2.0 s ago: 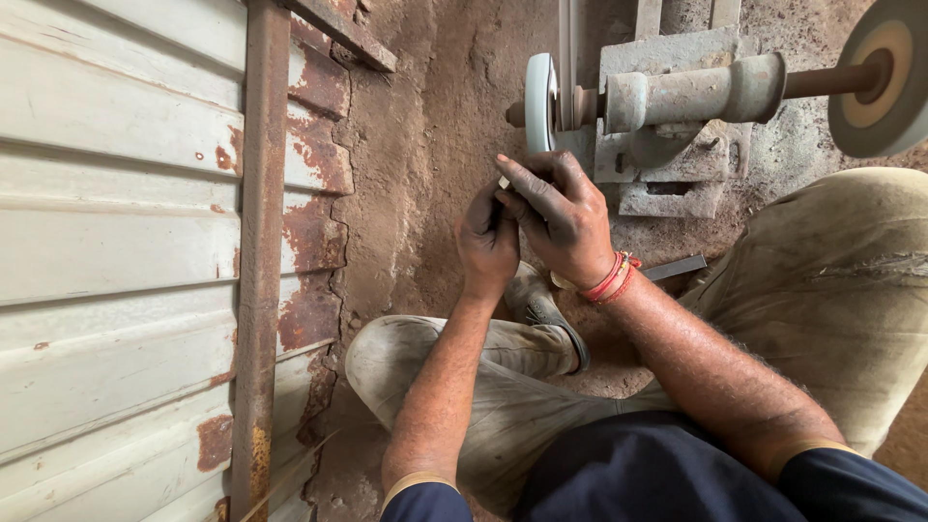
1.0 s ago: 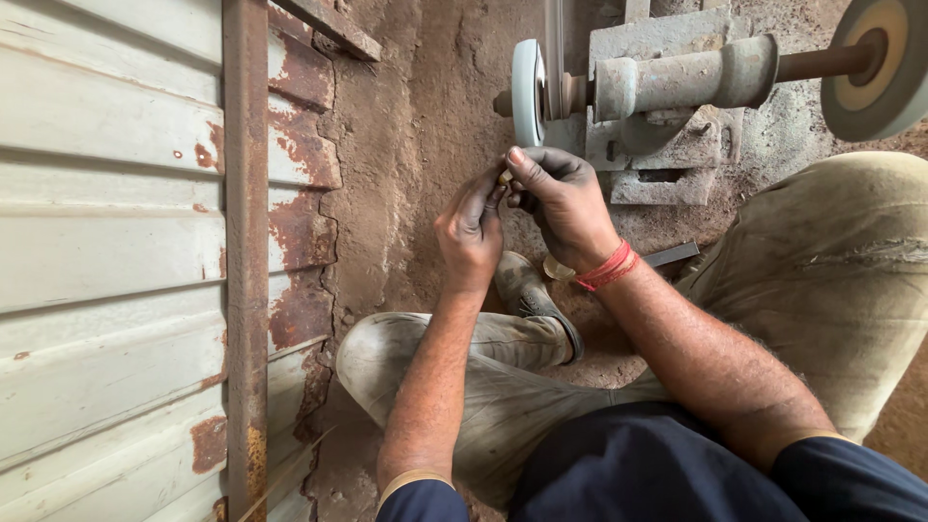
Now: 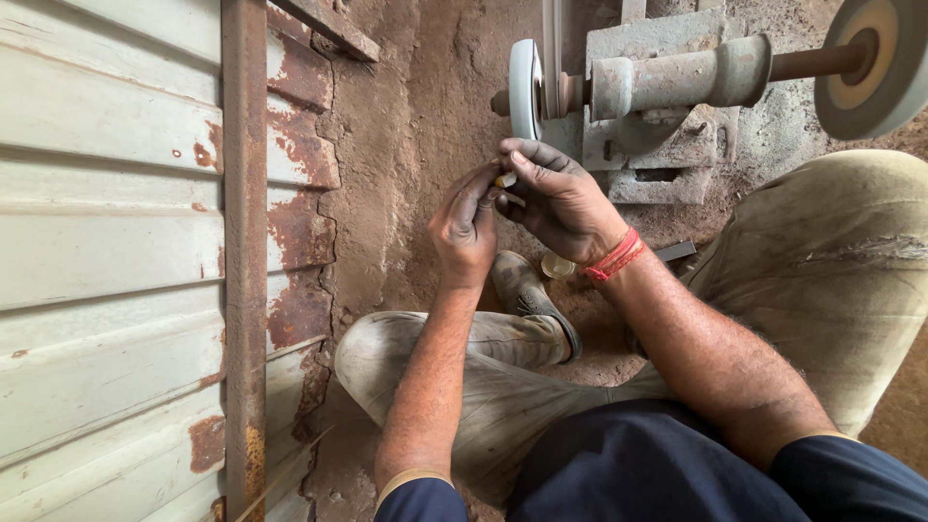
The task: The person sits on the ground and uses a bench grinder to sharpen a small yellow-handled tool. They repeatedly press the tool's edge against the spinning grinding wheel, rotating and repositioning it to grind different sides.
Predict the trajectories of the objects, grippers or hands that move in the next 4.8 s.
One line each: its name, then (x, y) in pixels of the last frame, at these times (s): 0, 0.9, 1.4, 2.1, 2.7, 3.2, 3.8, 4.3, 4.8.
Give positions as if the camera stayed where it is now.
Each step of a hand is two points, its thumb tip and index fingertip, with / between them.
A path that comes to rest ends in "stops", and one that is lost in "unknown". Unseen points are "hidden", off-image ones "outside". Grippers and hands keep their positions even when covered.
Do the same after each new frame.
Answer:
small yellow metal tool bit: (506, 181) (507, 188) (509, 189) (486, 173) (489, 169) stops
right hand: (525, 156)/(508, 148) (521, 167)/(508, 154) (520, 167)/(509, 160) (500, 183)/(496, 161) (503, 177)/(498, 160) stops

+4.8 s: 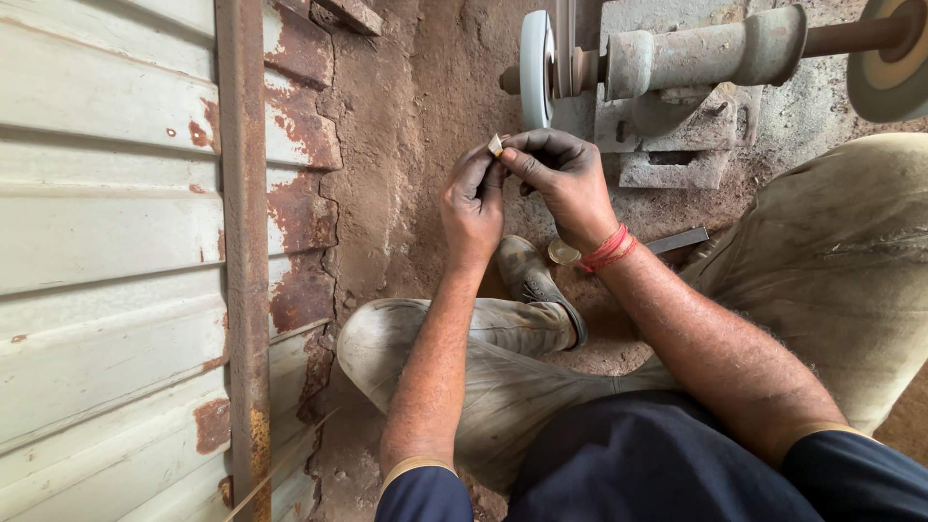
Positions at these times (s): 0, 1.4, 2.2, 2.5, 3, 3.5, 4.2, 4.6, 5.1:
small yellow metal tool bit: (496, 148) (507, 143) (514, 147) (512, 163) hidden hidden (512, 152) (503, 144) (499, 145)
left hand: (500, 162)/(500, 142) (504, 161)/(497, 147) (511, 152)/(521, 150) (515, 171)/(510, 173) (503, 205)/(486, 203) (508, 210)/(487, 202) (516, 162)/(522, 170) (505, 153)/(515, 160) (501, 154)/(508, 156)
right hand: (509, 156)/(505, 147) (521, 151)/(513, 144) (517, 168)/(512, 164) (524, 182)/(521, 179) (548, 265)/(545, 257) (541, 278)/(545, 262) (519, 177)/(512, 175) (505, 170)/(502, 170) (508, 169)/(502, 166)

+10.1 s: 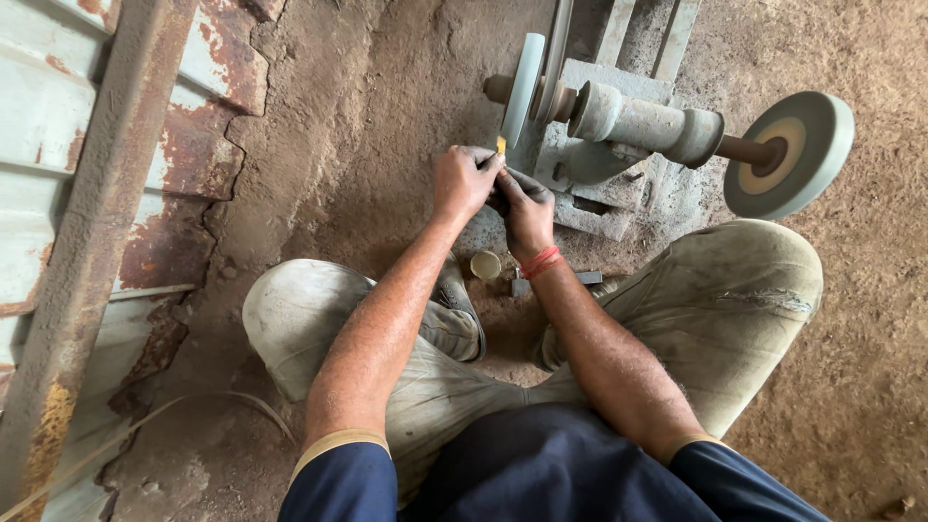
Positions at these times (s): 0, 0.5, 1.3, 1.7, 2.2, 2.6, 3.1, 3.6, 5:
small yellow metal tool bit: (500, 149) (501, 149) (503, 148) (497, 148) (520, 149) (521, 143) (510, 146) stops
left hand: (503, 154)/(500, 162) (503, 153)/(498, 163) (505, 155)/(498, 162) (502, 157)/(495, 160) (524, 156)/(527, 134) (523, 153)/(522, 141) (511, 153)/(511, 160) stops
right hand: (504, 172)/(495, 167) (506, 173)/(496, 167) (508, 173)/(498, 165) (497, 174)/(495, 165) (515, 161)/(526, 153) (512, 164)/(516, 154) (512, 165)/(502, 163) stops

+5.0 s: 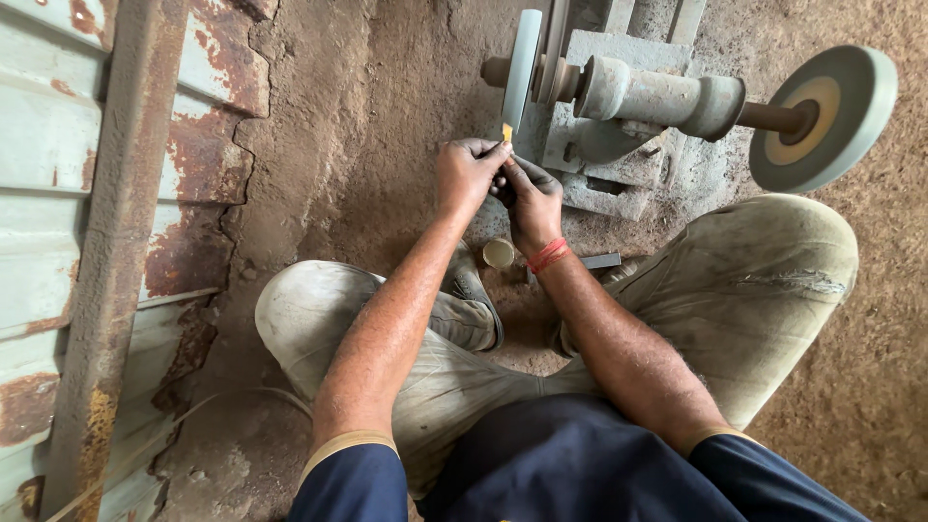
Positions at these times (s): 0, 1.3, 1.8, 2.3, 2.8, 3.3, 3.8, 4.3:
left hand: (508, 142)/(507, 157) (509, 143)/(507, 155) (503, 142)/(498, 152) (534, 166)/(508, 123) (540, 159)/(531, 121) (536, 154)/(527, 122) (530, 145)/(520, 120) (520, 161)/(496, 149)
right hand: (511, 160)/(500, 155) (512, 162)/(503, 155) (503, 160)/(493, 154) (502, 152)/(512, 136) (520, 154)/(535, 142) (516, 151)/(535, 144) (507, 153)/(523, 149) (507, 161)/(509, 156)

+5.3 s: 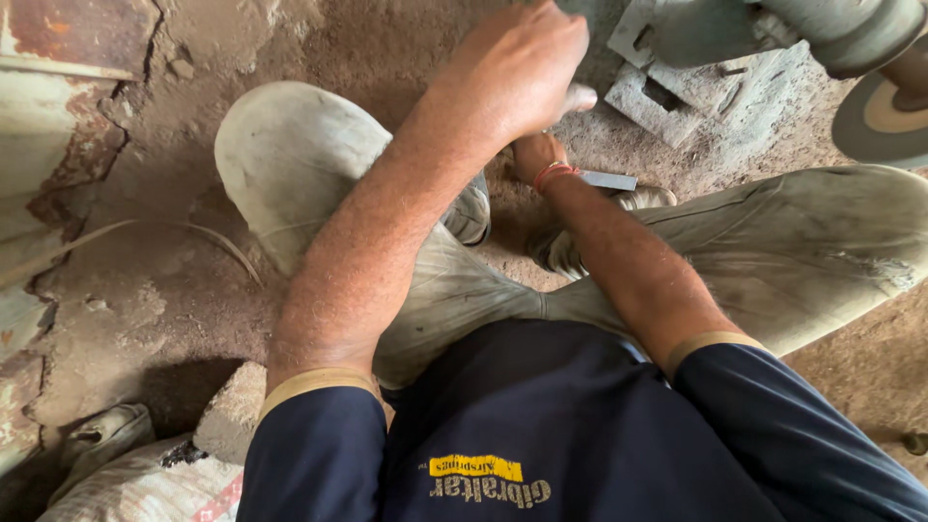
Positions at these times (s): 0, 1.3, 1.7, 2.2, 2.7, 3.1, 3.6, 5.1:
left hand: (589, 106)/(552, 59) outside/(599, 4) outside outside outside outside outside outside
right hand: (511, 160)/(515, 144) outside/(581, 7) outside/(587, 3) outside outside outside outside outside

